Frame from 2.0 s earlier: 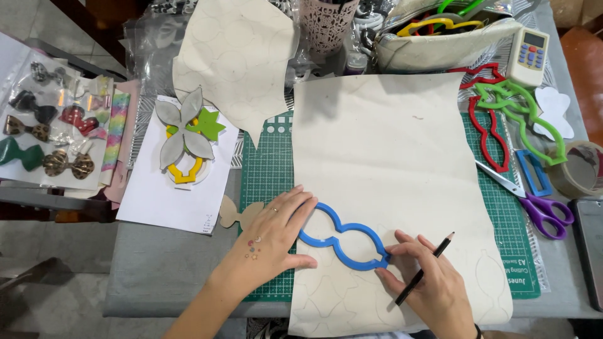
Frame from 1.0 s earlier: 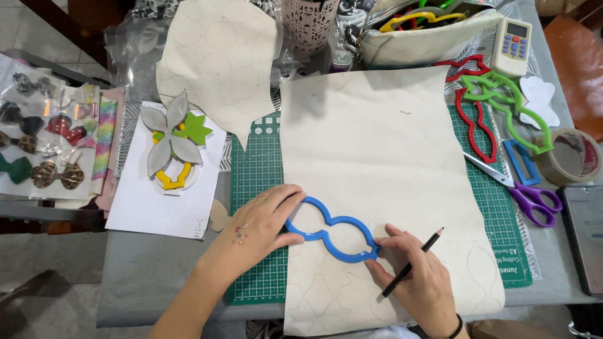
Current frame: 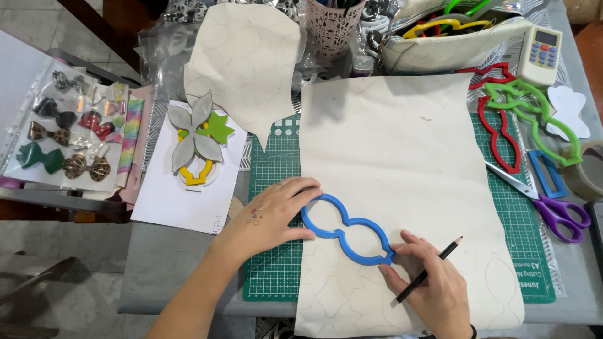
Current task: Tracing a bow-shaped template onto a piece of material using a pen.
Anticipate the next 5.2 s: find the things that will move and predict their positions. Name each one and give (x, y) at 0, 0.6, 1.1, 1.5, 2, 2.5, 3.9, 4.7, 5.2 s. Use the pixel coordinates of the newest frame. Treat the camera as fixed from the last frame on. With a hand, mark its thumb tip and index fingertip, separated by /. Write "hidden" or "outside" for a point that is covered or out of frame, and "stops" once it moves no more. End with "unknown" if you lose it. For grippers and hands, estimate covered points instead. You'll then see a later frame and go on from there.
black pencil: (429, 269) (426, 267) (425, 261) (424, 262) (425, 254) (389, 212) (425, 258) (425, 258) (431, 260)
left hand: (314, 238)/(320, 192) (318, 234)/(331, 196) (317, 232)/(331, 193) (315, 232)/(329, 192) (312, 232)/(326, 195) (315, 236)/(331, 196) (317, 232)/(337, 192) stops
right hand: (384, 267)/(400, 249) (380, 263)/(396, 248) (379, 266)/(392, 242) (376, 264)/(391, 247) (438, 261)/(402, 239) (373, 209)/(374, 203) (380, 267)/(393, 251) (380, 267)/(393, 249) (395, 265)/(396, 246)

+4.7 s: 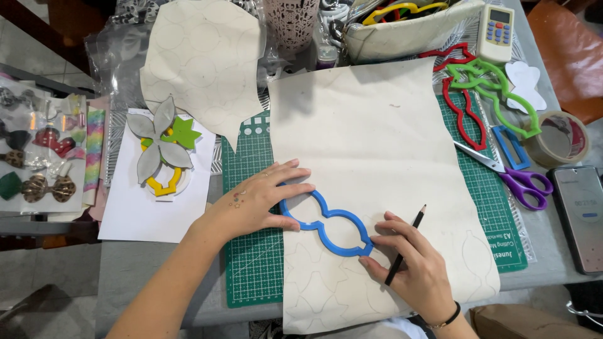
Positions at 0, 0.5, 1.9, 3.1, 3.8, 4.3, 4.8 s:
black pencil: (405, 245) (410, 247) (314, 201) (326, 201) (347, 194) (354, 190) (326, 200)
left hand: (296, 230)/(314, 189) (298, 231)/(313, 193) (297, 231)/(300, 194) (300, 236)/(308, 192) (302, 235)/(309, 191) (302, 236)/(309, 191) (301, 235)/(305, 193)
right hand: (362, 259)/(374, 240) (376, 256)/(376, 237) (294, 198)/(304, 198) (305, 209)/(317, 206) (329, 200)/(337, 198) (334, 194)/(345, 194) (306, 203)/(314, 198)

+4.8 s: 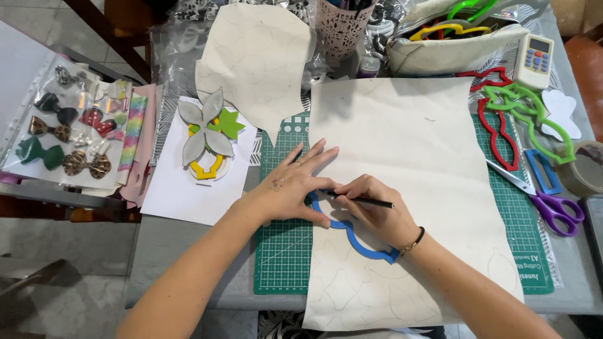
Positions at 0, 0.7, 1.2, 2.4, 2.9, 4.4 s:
black pencil: (360, 200) (374, 240) (387, 245) (424, 258) (428, 262) (388, 228)
right hand: (340, 200)/(349, 196) (358, 230)/(366, 230) (367, 233)/(380, 237) (404, 250)/(416, 255) (404, 255)/(415, 258) (370, 222)/(381, 224)

